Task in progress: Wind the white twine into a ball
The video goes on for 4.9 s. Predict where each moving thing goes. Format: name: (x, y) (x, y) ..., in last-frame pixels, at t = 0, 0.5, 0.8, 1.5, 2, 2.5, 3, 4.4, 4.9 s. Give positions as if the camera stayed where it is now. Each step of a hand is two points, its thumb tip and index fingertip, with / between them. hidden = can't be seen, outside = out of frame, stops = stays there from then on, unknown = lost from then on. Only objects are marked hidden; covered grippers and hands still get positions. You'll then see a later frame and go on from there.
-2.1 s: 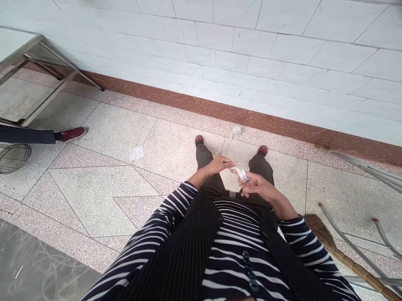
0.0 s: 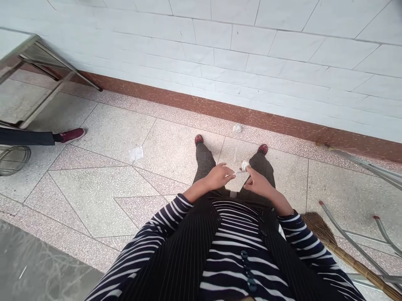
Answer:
small bundle of white twine: (245, 166) (245, 171) (247, 159) (245, 177) (249, 157) (240, 176) (247, 154) (241, 171) (244, 166)
left hand: (235, 176)/(234, 180) (240, 169)/(239, 176) (238, 169)/(238, 174) (239, 170)/(236, 175) (238, 178)/(234, 183) (234, 167)/(234, 168) (236, 172)/(233, 177) (236, 163)/(236, 166) (241, 168)/(245, 161)
right hand: (243, 187)/(241, 166) (246, 189)/(238, 167) (243, 179)/(242, 152) (243, 190)/(238, 180) (242, 175)/(243, 154) (241, 193)/(233, 176) (240, 174)/(240, 156) (240, 186)/(235, 171) (245, 173)/(239, 168)

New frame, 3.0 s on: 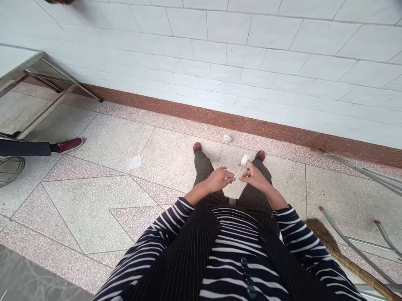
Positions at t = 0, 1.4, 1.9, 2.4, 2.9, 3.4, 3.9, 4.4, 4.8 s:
small bundle of white twine: (245, 161) (239, 178) (242, 173) (242, 172) (242, 176) (242, 174) (246, 177) (243, 178) (246, 172)
left hand: (235, 179)/(232, 183) (235, 170)/(235, 173) (239, 174)/(244, 167) (241, 174)/(243, 171) (241, 175)/(243, 173) (242, 175)/(242, 174) (237, 179)/(236, 181) (243, 167)/(241, 171) (247, 171)/(243, 180)
right hand: (239, 180)/(238, 163) (239, 192)/(234, 177) (244, 179)/(238, 174) (243, 176)/(241, 175) (247, 170)/(241, 169) (243, 177)/(243, 170) (246, 178)/(248, 175) (243, 181)/(244, 179) (246, 173)/(247, 172)

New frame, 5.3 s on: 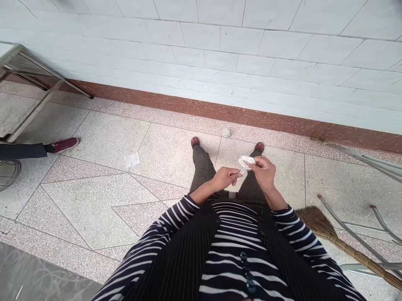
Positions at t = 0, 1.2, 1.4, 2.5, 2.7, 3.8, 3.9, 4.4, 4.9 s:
small bundle of white twine: (246, 162) (242, 167) (240, 167) (241, 168) (234, 174) (237, 177) (231, 183) (235, 182) (251, 164)
left hand: (244, 176)/(237, 184) (239, 170)/(238, 178) (239, 171)/(236, 180) (235, 178)/(239, 184) (231, 175)/(234, 177) (230, 178)/(231, 181) (230, 171)/(233, 174) (229, 174)/(233, 176) (234, 178)/(233, 183)
right hand: (247, 161)/(249, 162) (244, 167)/(244, 168) (243, 167)/(243, 167) (242, 171)/(241, 166) (236, 177)/(234, 171) (234, 180)/(234, 177) (230, 185)/(230, 183) (236, 186)/(233, 182) (250, 167)/(249, 164)

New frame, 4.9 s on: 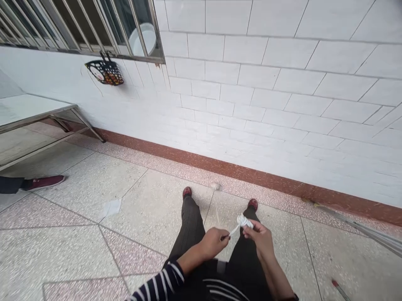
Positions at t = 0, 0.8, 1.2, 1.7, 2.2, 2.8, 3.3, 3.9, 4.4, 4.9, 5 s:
small bundle of white twine: (244, 222) (231, 265) (245, 239) (244, 223) (234, 247) (233, 231) (240, 221) (232, 232) (241, 217) (240, 228) (236, 239)
left hand: (228, 239)/(226, 247) (232, 252)/(226, 256) (233, 240)/(230, 247) (234, 250)/(229, 258) (230, 236)/(226, 242) (227, 223)/(230, 226) (235, 243)/(230, 252) (231, 222)/(230, 226) (231, 228)/(231, 237) (229, 237)/(224, 244) (228, 232)/(224, 239)
right hand: (243, 225)/(243, 221) (235, 267)/(233, 261) (246, 245)/(244, 236) (243, 227)/(244, 222) (235, 251)/(234, 246) (234, 234)/(235, 228) (241, 223)/(242, 221) (232, 237)/(235, 233) (243, 221)/(246, 219) (241, 230)/(242, 228) (235, 241)/(237, 239)

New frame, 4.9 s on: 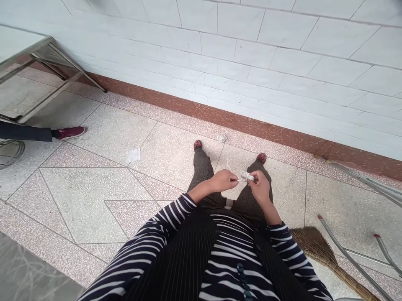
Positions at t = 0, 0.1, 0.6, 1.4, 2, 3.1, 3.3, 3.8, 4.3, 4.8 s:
small bundle of white twine: (247, 176) (241, 185) (246, 169) (242, 187) (247, 174) (239, 179) (238, 179) (236, 183) (252, 173) (256, 185)
left hand: (235, 183)/(230, 188) (235, 179)/(231, 184) (239, 182)/(235, 188) (235, 186)/(236, 190) (231, 176)/(230, 182) (235, 170)/(235, 174) (233, 174)/(237, 178) (232, 179)/(234, 181) (229, 177)/(232, 180) (236, 176)/(241, 179)
right hand: (248, 178)/(248, 176) (241, 186)/(243, 185) (247, 172)/(251, 171) (244, 190)/(245, 186) (248, 177)/(248, 169) (239, 183)/(242, 178) (238, 184)/(241, 173) (235, 187)/(236, 180) (250, 177)/(254, 170) (253, 192)/(257, 181)

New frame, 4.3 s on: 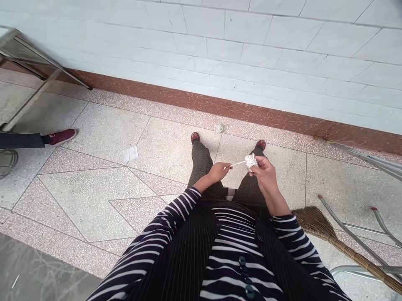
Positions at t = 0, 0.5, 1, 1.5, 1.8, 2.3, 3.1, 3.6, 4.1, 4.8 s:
small bundle of white twine: (251, 161) (255, 175) (240, 176) (245, 176) (249, 162) (243, 180) (261, 153) (237, 182) (237, 171) (239, 170)
left hand: (229, 168)/(232, 170) (235, 166)/(240, 168) (234, 180)/(236, 180) (236, 175)/(236, 180) (239, 178)/(236, 181) (237, 174)/(238, 176) (243, 180)/(242, 180) (231, 172)/(233, 174) (231, 172)/(233, 176) (231, 170)/(235, 172)
right hand: (249, 167)/(253, 159) (253, 181)/(257, 170) (238, 179)/(240, 174) (244, 179)/(247, 174) (248, 166)/(252, 162) (244, 184)/(246, 179) (258, 157)/(266, 152) (238, 187)/(238, 179) (238, 176)/(239, 165) (241, 178)/(239, 163)

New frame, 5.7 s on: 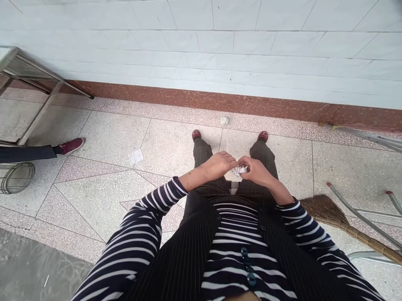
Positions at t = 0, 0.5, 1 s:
small bundle of white twine: (240, 171) (240, 166) (243, 160)
right hand: (243, 174)/(237, 167) (243, 169)/(245, 163) (247, 162)/(244, 160)

